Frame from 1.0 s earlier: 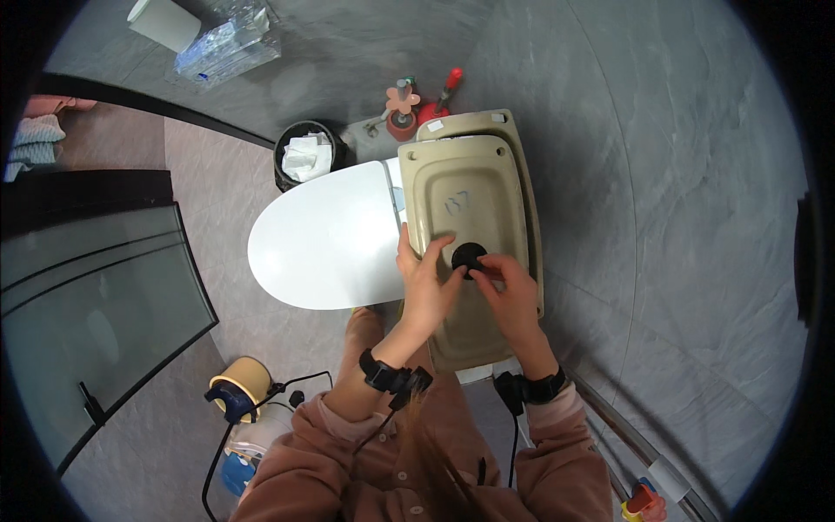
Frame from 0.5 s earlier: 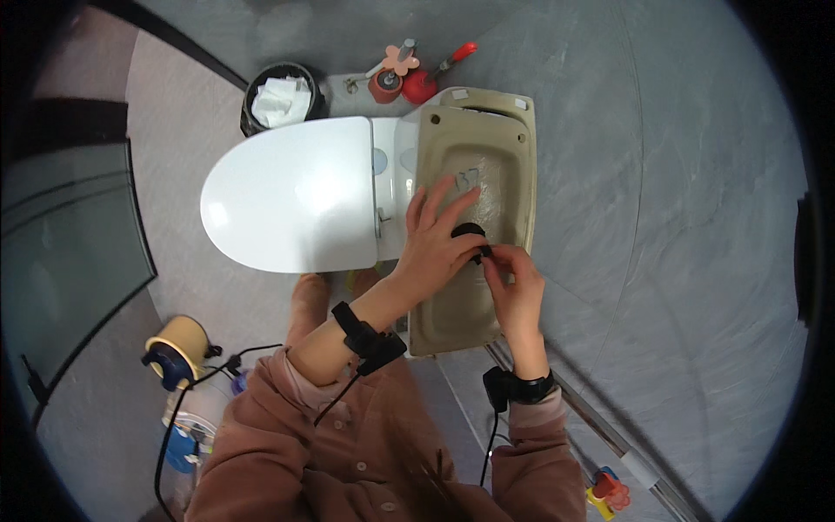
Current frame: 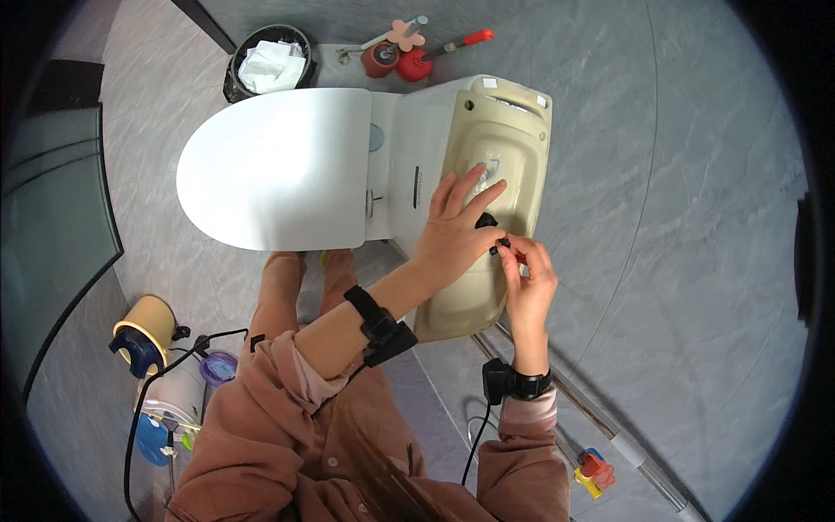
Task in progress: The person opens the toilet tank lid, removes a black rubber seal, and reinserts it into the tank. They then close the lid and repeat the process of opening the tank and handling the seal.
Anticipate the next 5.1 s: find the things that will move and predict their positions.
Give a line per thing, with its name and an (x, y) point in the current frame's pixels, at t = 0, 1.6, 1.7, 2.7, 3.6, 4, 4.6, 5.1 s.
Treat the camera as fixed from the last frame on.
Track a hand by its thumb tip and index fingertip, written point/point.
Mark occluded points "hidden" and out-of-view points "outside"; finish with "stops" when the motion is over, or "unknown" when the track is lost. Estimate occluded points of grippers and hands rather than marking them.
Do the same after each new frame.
left hand: (495, 245)/(493, 241) (494, 241)/(493, 236) (493, 241)/(493, 237) (483, 251)/(483, 246) (467, 252)/(469, 241) (469, 250)/(470, 241) (483, 248)/(476, 244) (487, 250)/(483, 248)
right hand: (502, 249)/(510, 240) (500, 246)/(513, 234) (501, 245)/(514, 232) (487, 258)/(502, 247) (485, 244)/(500, 246) (487, 247)/(502, 245) (493, 252)/(503, 249) (495, 258)/(503, 250)

